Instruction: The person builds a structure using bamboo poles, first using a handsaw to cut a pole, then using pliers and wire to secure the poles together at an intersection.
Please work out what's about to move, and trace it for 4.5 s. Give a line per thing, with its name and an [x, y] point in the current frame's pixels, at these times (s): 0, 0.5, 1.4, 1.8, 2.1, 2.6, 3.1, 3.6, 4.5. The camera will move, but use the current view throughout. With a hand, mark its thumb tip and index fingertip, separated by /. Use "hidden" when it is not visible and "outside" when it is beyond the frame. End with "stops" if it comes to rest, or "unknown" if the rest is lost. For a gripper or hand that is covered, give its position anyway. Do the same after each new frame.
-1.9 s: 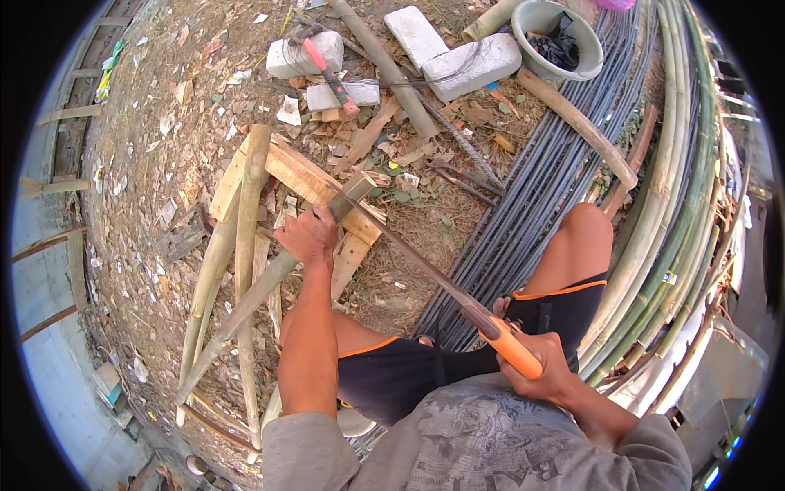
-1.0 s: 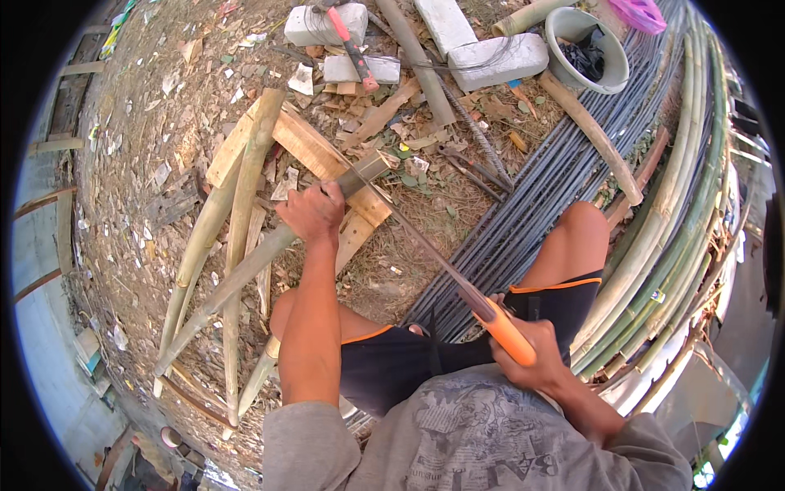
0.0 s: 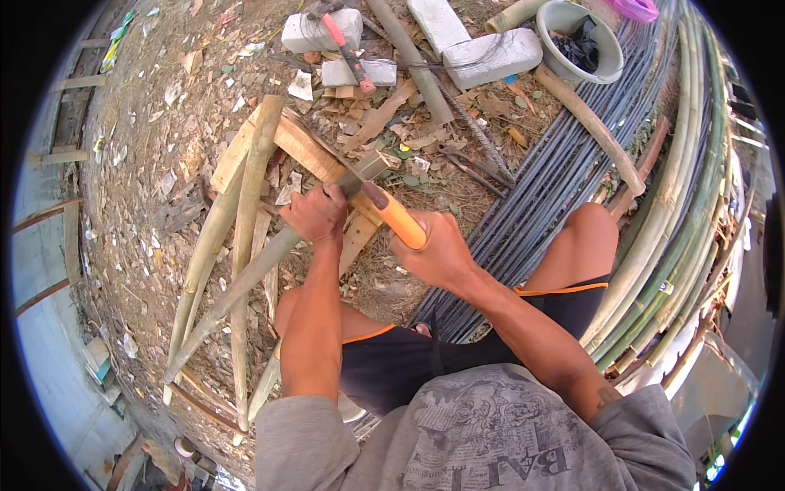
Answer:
handsaw with orange handle: [356, 174] [429, 254] [344, 173] [346, 176] [357, 180] [302, 178] [378, 250] [373, 240] [402, 249]
gray-green bamboo pole: [270, 255] [270, 256] [273, 257] [274, 256] [271, 256] [262, 269] stops
right hand: [409, 244]/[414, 241] [465, 314]/[459, 300] [401, 251]/[404, 247] [406, 256]/[407, 254] [407, 252]/[408, 246] [358, 215]/[373, 218] [466, 294]/[464, 289] [457, 278]/[460, 281] [495, 300]/[494, 296]

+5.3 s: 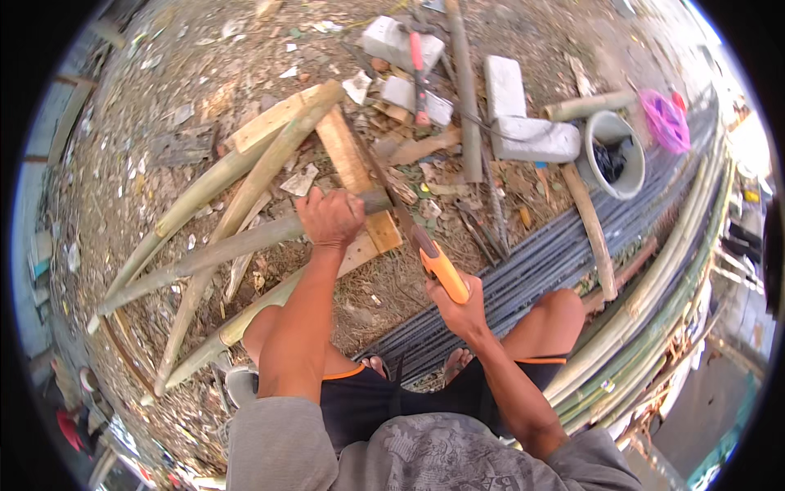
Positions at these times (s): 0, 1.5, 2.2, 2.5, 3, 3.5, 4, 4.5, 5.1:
handsaw with orange handle: [405, 221] [584, 383] [555, 220] stops
gray-green bamboo pole: [248, 242] [248, 237] [241, 244] [242, 256] [242, 259] [253, 266] [257, 264] [261, 259] [264, 260]
short piece of tie wire: hidden hidden hidden hidden hidden hidden [390, 259] [396, 245] [396, 240]
left hand: [355, 198]/[348, 203] [343, 183]/[336, 191] [353, 187]/[347, 195] [365, 215]/[356, 220] [359, 220]/[352, 227] [340, 213]/[332, 217] [341, 202]/[334, 199] [340, 198]/[329, 202] [338, 200]/[326, 204]
right hand: [432, 283]/[433, 281] [572, 399]/[566, 398] [533, 281]/[547, 275] [428, 243]/[429, 232] [392, 247]/[395, 224] [384, 278]/[386, 261] [391, 265]/[388, 259] [388, 261]/[386, 256] [392, 252]/[392, 243]

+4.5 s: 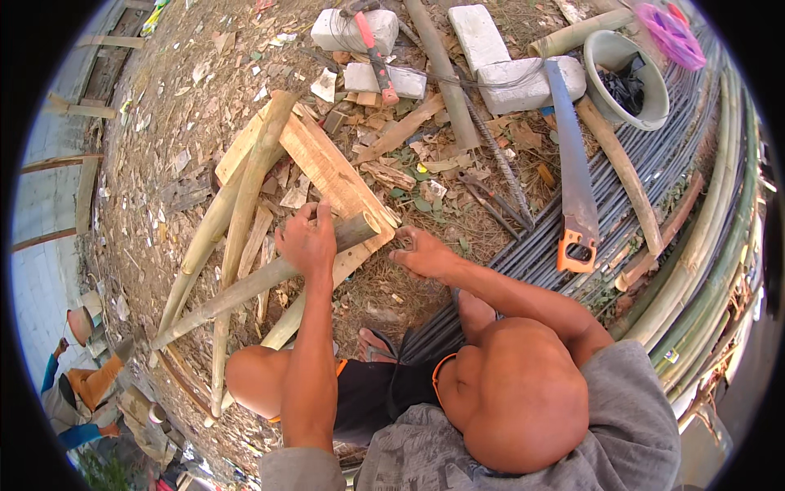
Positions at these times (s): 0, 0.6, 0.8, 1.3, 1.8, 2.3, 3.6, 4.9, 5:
splintered wood scrap: [390, 176] [390, 176] [390, 176] [430, 207] [446, 209] [449, 196] [369, 209] stops
right hand: [394, 256]/[396, 250] [396, 246]/[398, 235] [405, 198]/[408, 188] [438, 220]/[444, 211] [452, 221]/[450, 216] [458, 212]/[456, 206] [384, 248]/[392, 228] [420, 244]/[426, 241] [417, 241]/[423, 241]

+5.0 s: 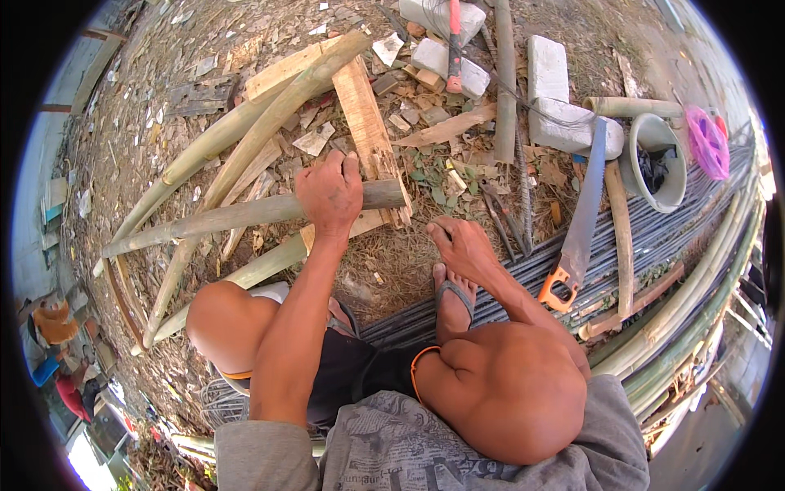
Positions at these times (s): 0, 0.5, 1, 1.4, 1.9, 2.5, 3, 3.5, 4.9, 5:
short piece of tie wire: hidden [417, 225] [417, 216] hidden hidden hidden hidden hidden [449, 224] [438, 223]
left hand: [351, 158]/[345, 173] [350, 157]/[339, 177] [353, 154]/[341, 174] [361, 154]/[350, 171] [366, 162]/[355, 176] [362, 164]/[351, 180] [361, 162]/[347, 177] [362, 164]/[352, 176] [371, 163]/[359, 174] [373, 166]/[362, 179]
right hand: [432, 227]/[435, 230] [420, 229]/[421, 235] [422, 219]/[424, 225] [418, 224]/[424, 190] [400, 223]/[408, 184] [396, 178]/[406, 134] [376, 187]/[391, 150] [434, 242]/[437, 241] [452, 232]/[453, 227] [443, 230]/[445, 227]

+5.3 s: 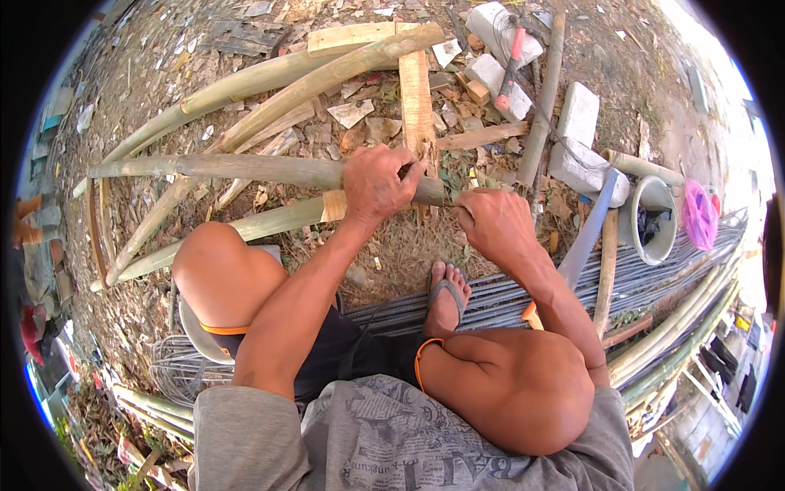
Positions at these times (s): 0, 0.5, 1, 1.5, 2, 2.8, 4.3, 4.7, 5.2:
gray-green bamboo pole: [270, 169] [273, 167] [271, 167] [289, 163] [303, 167] [291, 171] [291, 166] [288, 166] [277, 168]
short piece of tie wire: [453, 205] [438, 180] [437, 170] [434, 175] [439, 191] [431, 179] [454, 194] [439, 197] [443, 206]
left hand: [425, 164]/[409, 167] [431, 176]/[417, 174] [442, 213]/[420, 177] [438, 209]/[421, 177] [430, 209]/[412, 176] [427, 210]/[415, 177] [426, 198]/[422, 178] stops
right hand: [465, 210]/[469, 212] [458, 199]/[459, 197] [455, 181]/[460, 170] [443, 170]/[456, 159] [419, 168]/[429, 151] [431, 170]/[428, 147] [467, 205]/[460, 202] [452, 205]/[446, 206] [455, 215]/[448, 215]

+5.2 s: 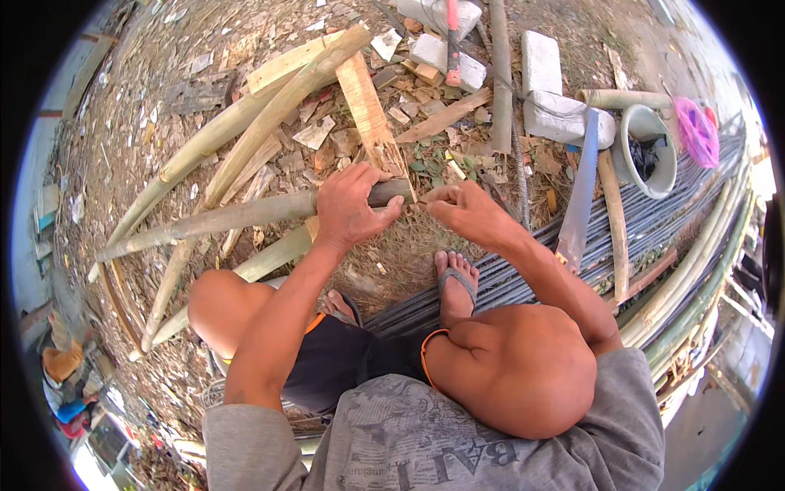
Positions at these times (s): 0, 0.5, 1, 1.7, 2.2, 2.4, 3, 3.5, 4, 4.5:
gray-green bamboo pole: [251, 214] [246, 215] [246, 213] [244, 212] [251, 212] [270, 206] [248, 209] [250, 208] [256, 202] [259, 200]
dark metal pliers: [495, 194] hidden hidden hidden hidden [501, 204] [504, 201] [458, 191] [441, 183] [443, 179]
short piece of tie wire: [417, 203] [412, 202] [401, 190] [403, 182] [401, 183] [399, 185] [406, 181] [425, 176] [416, 181] [418, 182]
left hand: [397, 200]/[385, 182] [403, 200]/[387, 181] [405, 205]/[387, 184] [396, 203]/[391, 181] [394, 204]/[386, 187] [396, 203]/[386, 186] [399, 202]/[386, 185] [413, 199]/[402, 185] [420, 195]/[406, 184] [421, 196]/[407, 184]
right hand: [430, 209]/[425, 209] [425, 207]/[420, 200] [403, 187]/[410, 176] [404, 198]/[408, 200] [424, 188]/[421, 196] [497, 221]/[508, 205] [510, 226]/[513, 215] [527, 212]/[480, 170] [504, 194]/[476, 162] [500, 180]/[483, 163]

